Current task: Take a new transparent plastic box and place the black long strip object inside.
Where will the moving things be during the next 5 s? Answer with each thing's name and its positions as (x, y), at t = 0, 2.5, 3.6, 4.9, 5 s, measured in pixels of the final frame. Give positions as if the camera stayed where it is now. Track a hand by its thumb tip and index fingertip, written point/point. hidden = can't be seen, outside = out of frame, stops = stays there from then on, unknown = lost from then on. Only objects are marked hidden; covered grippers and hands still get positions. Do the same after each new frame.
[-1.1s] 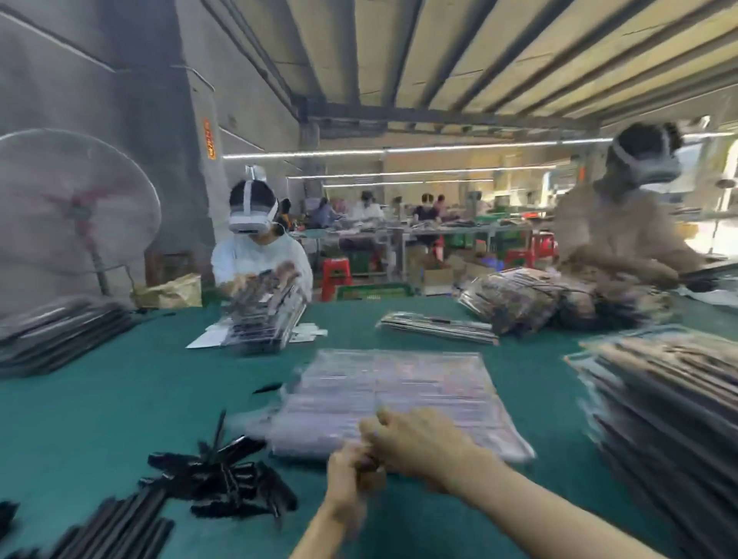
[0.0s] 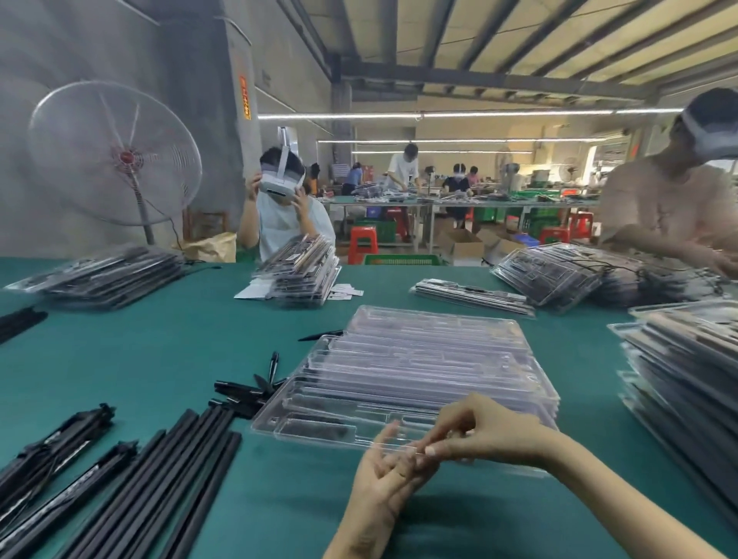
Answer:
clear plastic clamshell box: (404, 398) (412, 384) (411, 391) (414, 397) (414, 410)
left hand: (414, 462)/(406, 427) (410, 452)/(391, 430) (418, 467)/(403, 441) (427, 468)/(405, 442) (418, 487)/(401, 451)
right hand: (422, 455)/(415, 450) (409, 464)/(407, 447) (408, 451)/(416, 460) (406, 451)/(408, 458) (413, 432)/(408, 434)

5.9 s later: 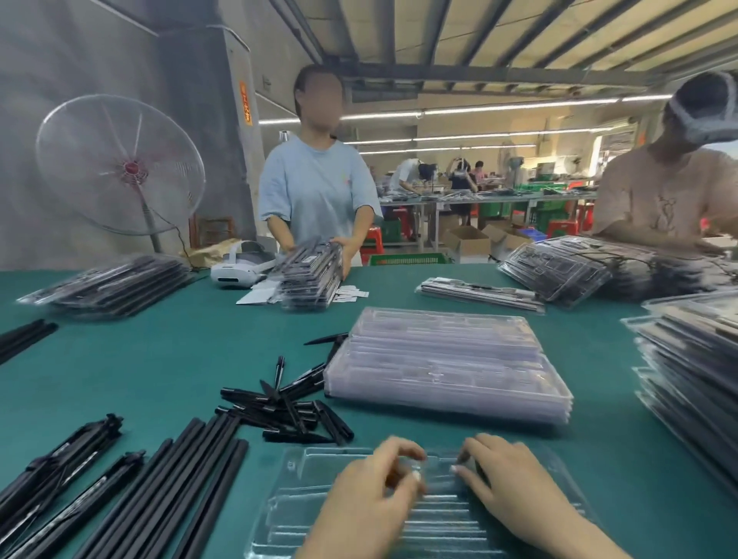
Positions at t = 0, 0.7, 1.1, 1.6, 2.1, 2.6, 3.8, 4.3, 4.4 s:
clear plastic clamshell box: (421, 513) (425, 482) (428, 481) (424, 491) (428, 491) (423, 496) (422, 498) (432, 513) (435, 514)
clear plastic clamshell box: hidden hidden hidden hidden hidden hidden (422, 492) (432, 506) (435, 507)
left hand: (434, 419)/(446, 400) (428, 506)/(418, 477) (423, 489)/(419, 468) (409, 458)/(419, 450) (408, 450)/(418, 446) (403, 474)/(428, 443) (423, 442)/(446, 416) (443, 438)/(452, 411) (445, 441)/(453, 415)
right hand: (448, 457)/(447, 442) (434, 502)/(439, 458) (441, 514)/(445, 468) (446, 469)/(449, 445) (447, 458)/(439, 427) (443, 455)/(438, 428) (443, 441)/(443, 410) (454, 434)/(461, 414) (460, 435)/(468, 418)

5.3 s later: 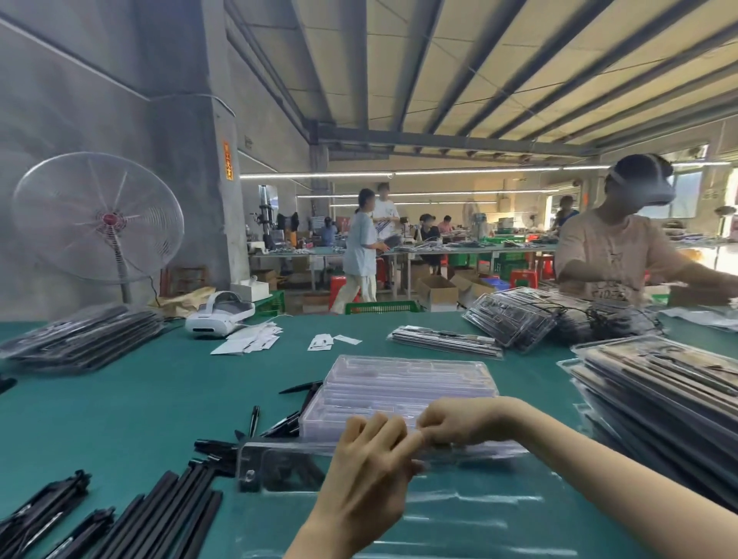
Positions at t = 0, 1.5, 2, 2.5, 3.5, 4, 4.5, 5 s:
clear plastic clamshell box: (415, 498) (468, 249) (424, 258) (407, 336) (401, 387) (409, 398) stops
long black rod: hidden hidden hidden hidden hidden hidden (160, 543) outside
right hand: (415, 435)/(430, 451) (482, 245)/(495, 241) (426, 215)/(429, 200) (430, 268)/(424, 267) (426, 395)/(419, 382) (460, 447)/(465, 443) (448, 538)/(419, 453) (420, 522)/(403, 494)

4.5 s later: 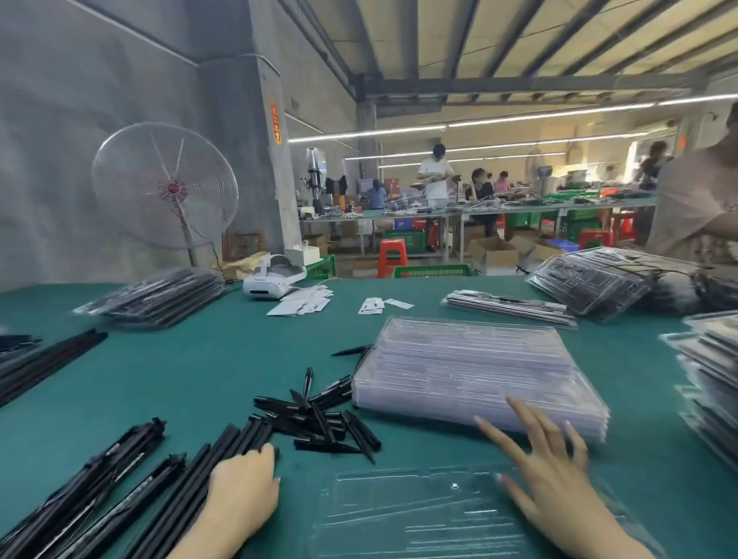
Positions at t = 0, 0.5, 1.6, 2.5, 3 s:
clear plastic clamshell box: (467, 519) (467, 519) (467, 519) outside outside
long black rod: (225, 490) (268, 518) outside outside outside
short black pointed spike: hidden hidden hidden (334, 444) outside
left hand: (286, 462)/(275, 445) (290, 419)/(272, 450) outside (337, 427)/(341, 419) (559, 529)/(545, 518)
right hand: (515, 520)/(483, 429) (488, 507)/(467, 475) outside (643, 529)/(625, 520) (639, 520)/(623, 520)

